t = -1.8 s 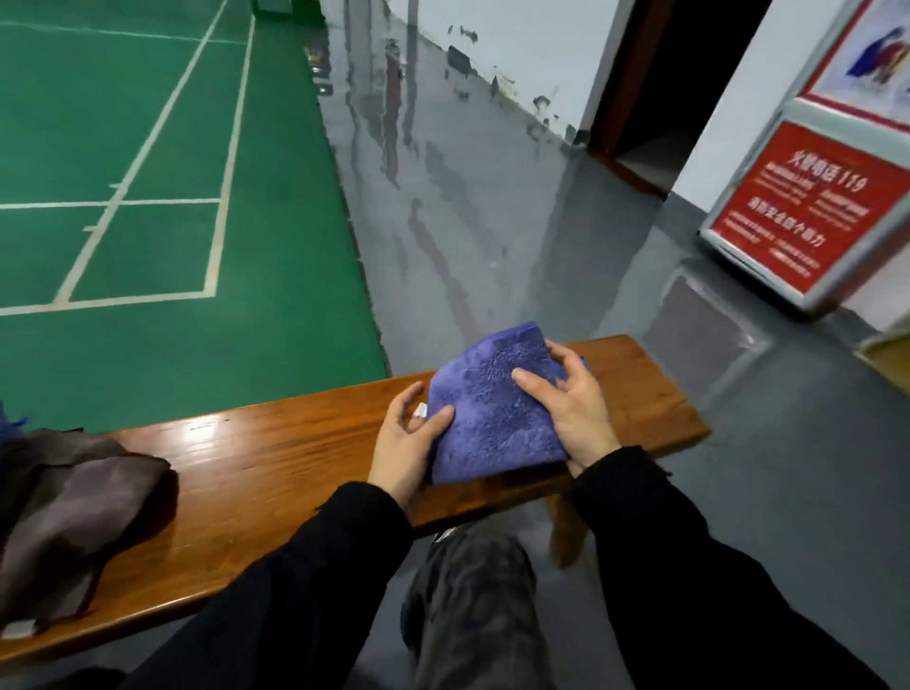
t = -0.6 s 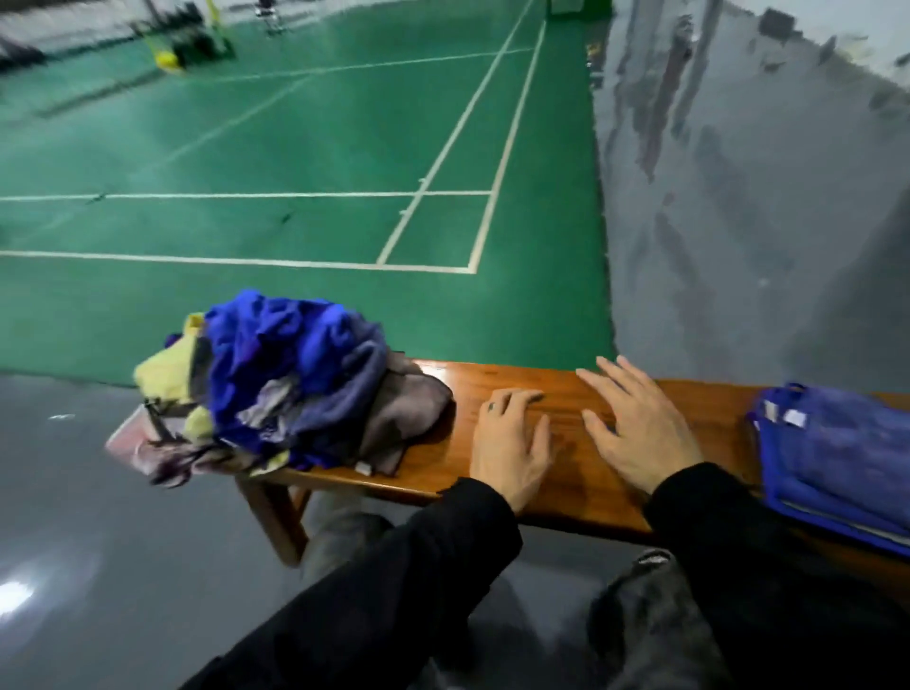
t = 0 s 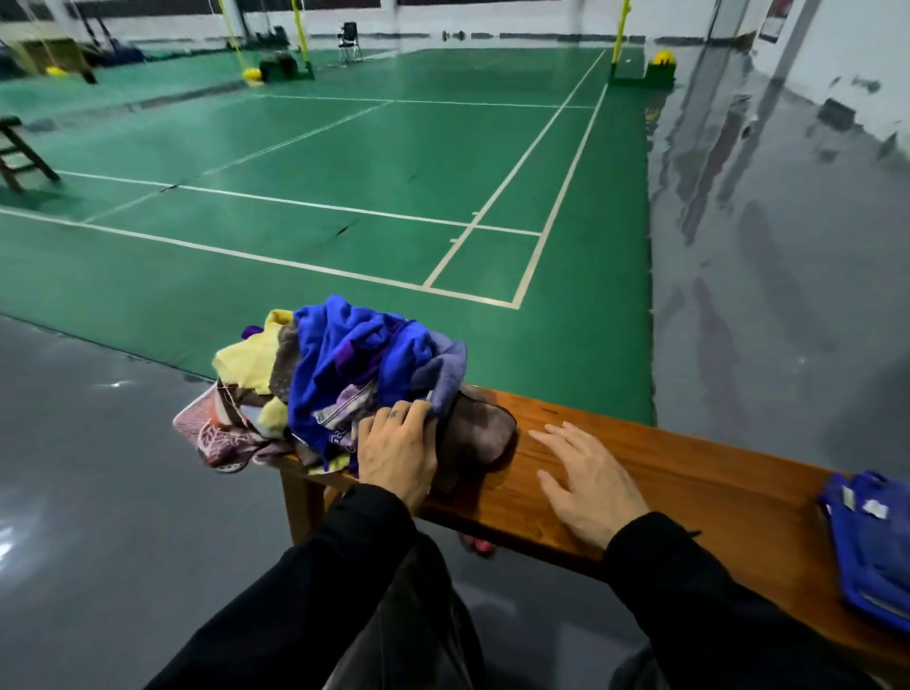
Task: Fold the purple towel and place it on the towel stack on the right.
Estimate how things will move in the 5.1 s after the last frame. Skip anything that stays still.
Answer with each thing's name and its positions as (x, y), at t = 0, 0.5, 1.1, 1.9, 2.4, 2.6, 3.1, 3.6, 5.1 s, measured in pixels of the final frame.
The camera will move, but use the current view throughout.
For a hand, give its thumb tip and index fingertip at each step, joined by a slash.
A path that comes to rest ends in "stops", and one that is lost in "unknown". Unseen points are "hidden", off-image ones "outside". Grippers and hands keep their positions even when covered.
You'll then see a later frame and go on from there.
light purple towel: (438, 377) (518, 438) (635, 459) (759, 493) (821, 524) (770, 465) (824, 386) (699, 513) (700, 501)
left hand: (431, 423)/(426, 419) (530, 477)/(539, 468) (526, 507)/(515, 456) (701, 427)/(701, 324) (665, 443)/(658, 438) (643, 388)/(644, 381) (624, 332)/(639, 330) (570, 531)/(579, 539) (576, 463)/(573, 462)
right hand: (537, 468)/(531, 426) (560, 474)/(553, 445) (713, 420)/(707, 420) (701, 410)/(705, 426) (799, 428)/(754, 417) (874, 431)/(835, 412) outside/(906, 350) (781, 611)/(735, 545) (756, 513)/(773, 527)

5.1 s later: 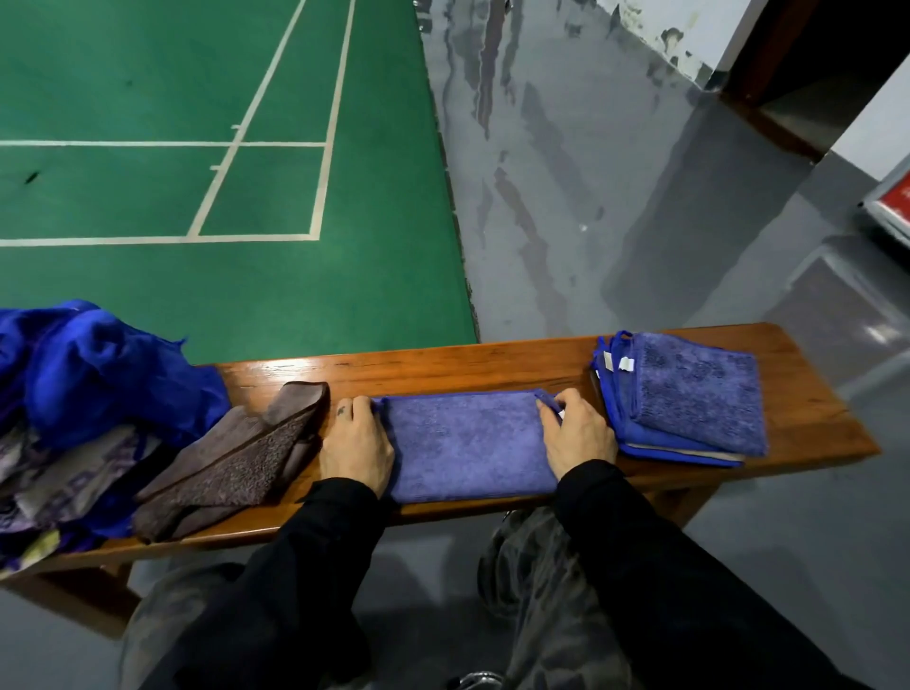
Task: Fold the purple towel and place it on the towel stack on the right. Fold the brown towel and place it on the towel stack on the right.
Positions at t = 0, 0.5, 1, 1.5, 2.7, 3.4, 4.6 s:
light purple towel: (466, 445) (472, 449) (448, 469) (459, 480) (590, 444) (805, 410) (735, 424)
brown towel: (237, 462) (237, 462) (237, 462) (237, 462) (237, 462) (237, 462) (286, 493)
left hand: (373, 419)/(371, 418) (392, 546)/(392, 473) (403, 571)/(405, 488) (413, 460)/(411, 460) (519, 410)/(492, 386) (672, 366)/(661, 352) (236, 491)/(274, 475)
right hand: (543, 402)/(558, 408) (451, 527)/(429, 448) (471, 525)/(437, 509) (499, 441)/(507, 455) (600, 382)/(617, 364) (705, 377)/(702, 360) (317, 459)/(263, 403)

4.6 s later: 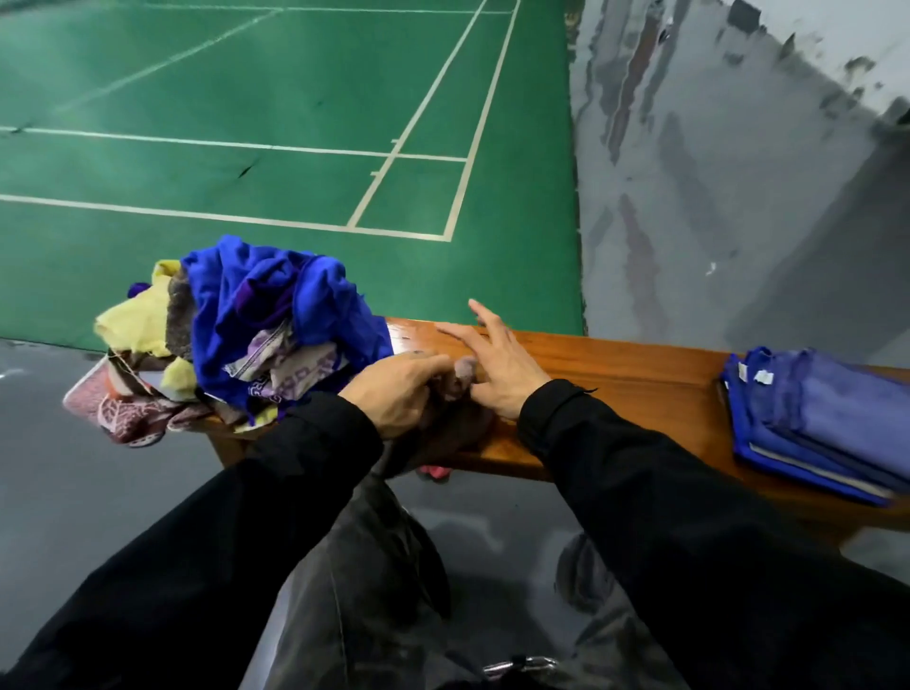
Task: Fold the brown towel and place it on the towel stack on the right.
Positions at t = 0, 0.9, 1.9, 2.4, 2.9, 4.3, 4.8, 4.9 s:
brown towel: (444, 413) (516, 385) (544, 373) (601, 253) (554, 399) (547, 401) (542, 394) (548, 392)
left hand: (423, 391)/(450, 387) (551, 322)/(551, 311) (498, 310)/(492, 298) (480, 243)/(507, 214) (468, 446)/(472, 442) (472, 358)/(464, 367) (497, 403)/(477, 383) (497, 457)/(484, 409)
right hand: (475, 388)/(443, 337) (572, 366)/(584, 345) (663, 318)/(676, 307) (727, 266)/(766, 238) (652, 437)/(653, 428) (636, 366)/(645, 383) (627, 356)/(654, 345) (571, 394)/(578, 354)

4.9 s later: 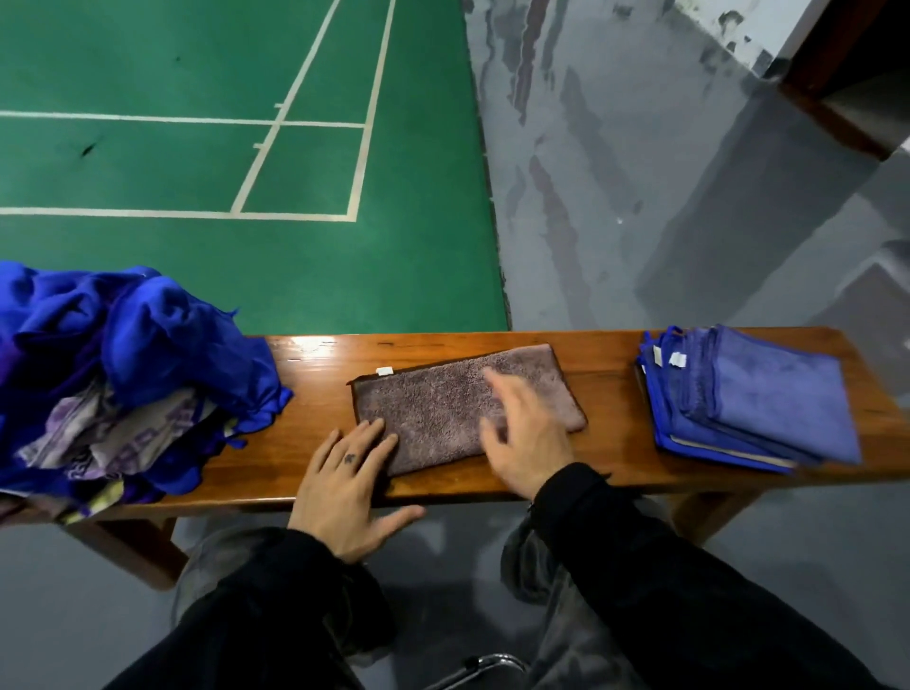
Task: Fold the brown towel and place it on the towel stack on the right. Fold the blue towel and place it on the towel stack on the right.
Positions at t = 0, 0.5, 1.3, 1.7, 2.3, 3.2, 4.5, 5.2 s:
brown towel: (462, 408) (464, 449) (482, 436) (482, 434) (616, 391) (826, 416) (793, 400) (793, 400)
bright blue towel: (185, 344) (185, 344) (185, 344) (185, 344) (185, 344) (185, 344) (306, 376) (483, 394)
left hand: (410, 502)/(390, 444) (448, 601)/(442, 464) (449, 424)/(438, 453) (458, 431)/(435, 436) (582, 390)/(555, 363) (707, 353)/(706, 341) (280, 313)/(322, 266) (395, 233)/(395, 237)
right hand: (483, 418)/(487, 370) (497, 509)/(465, 499) (514, 413)/(531, 439) (510, 419)/(535, 408) (668, 364)/(696, 337) (725, 378)/(720, 346) (274, 381)/(315, 285) (499, 277)/(490, 238)

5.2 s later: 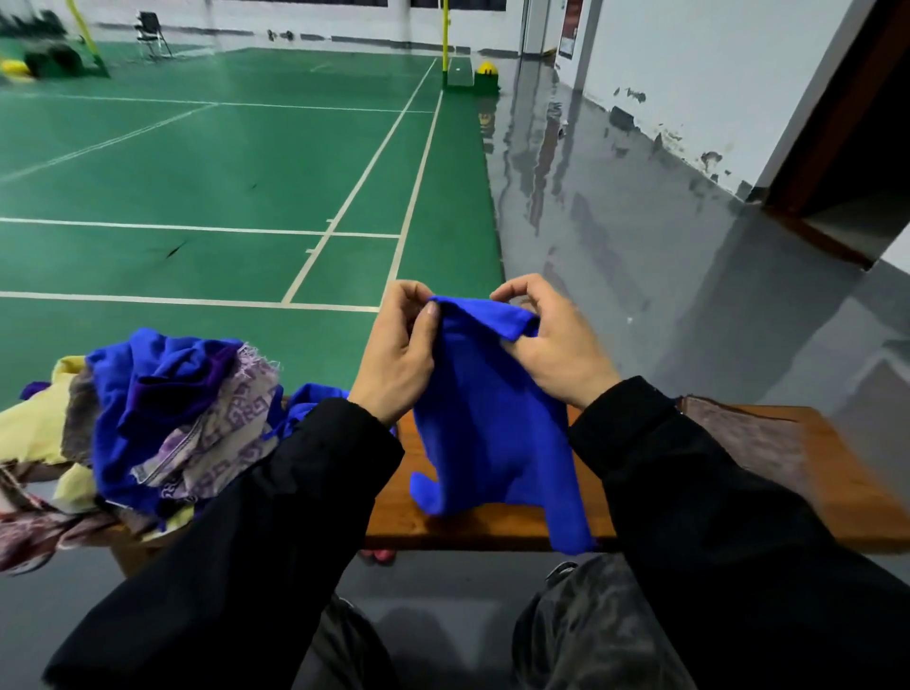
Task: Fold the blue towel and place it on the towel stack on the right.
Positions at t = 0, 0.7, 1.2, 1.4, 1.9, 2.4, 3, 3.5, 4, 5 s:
bright blue towel: (491, 420) (520, 421) (538, 328) (494, 418) (492, 463) (493, 444) (498, 430) (399, 426) (433, 412) (495, 403)
left hand: (436, 304)/(436, 306) (455, 437)/(451, 429) (404, 323)/(376, 302) (392, 463)/(382, 445) (401, 478)/(382, 478) (418, 417)/(408, 393) (397, 423)/(401, 404) (398, 342)/(403, 339) (414, 335)/(425, 335) (445, 351)/(450, 365)
right hand: (501, 334)/(495, 308) (613, 269)/(619, 282) (698, 277)/(709, 255) (676, 415)/(679, 403) (623, 453)/(623, 443) (594, 409)/(607, 392) (605, 425)/(599, 418) (560, 382)/(551, 358) (454, 409)/(446, 393) (532, 308)/(529, 310)

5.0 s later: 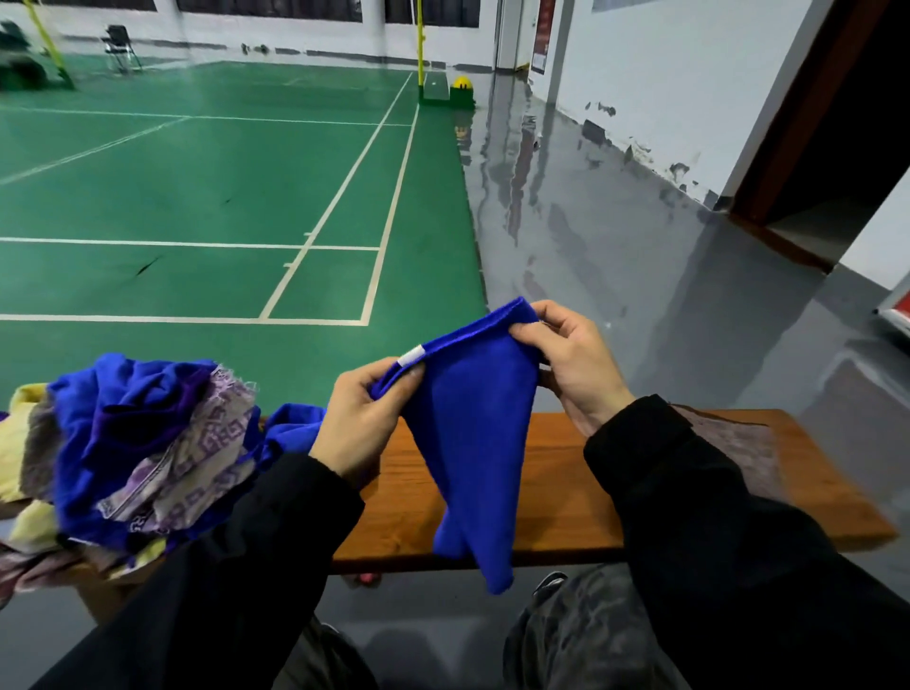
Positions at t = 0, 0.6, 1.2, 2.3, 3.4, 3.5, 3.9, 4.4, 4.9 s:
bright blue towel: (476, 420) (490, 405) (482, 505) (468, 486) (684, 418) (715, 423) (705, 457) (733, 453) (733, 453)
left hand: (424, 369)/(430, 383) (467, 443)/(467, 435) (436, 476)/(434, 488) (435, 434)/(410, 428) (650, 407)/(648, 377) (688, 408)/(676, 380) (694, 464)/(700, 423) (574, 419)/(569, 410) (320, 501)/(326, 461)
right hand: (510, 324)/(508, 327) (579, 429)/(575, 423) (519, 458)/(518, 464) (499, 425)/(518, 430) (731, 394)/(749, 371) (764, 399)/(781, 379) (707, 445)/(710, 414) (606, 433)/(597, 421) (415, 491)/(407, 487)

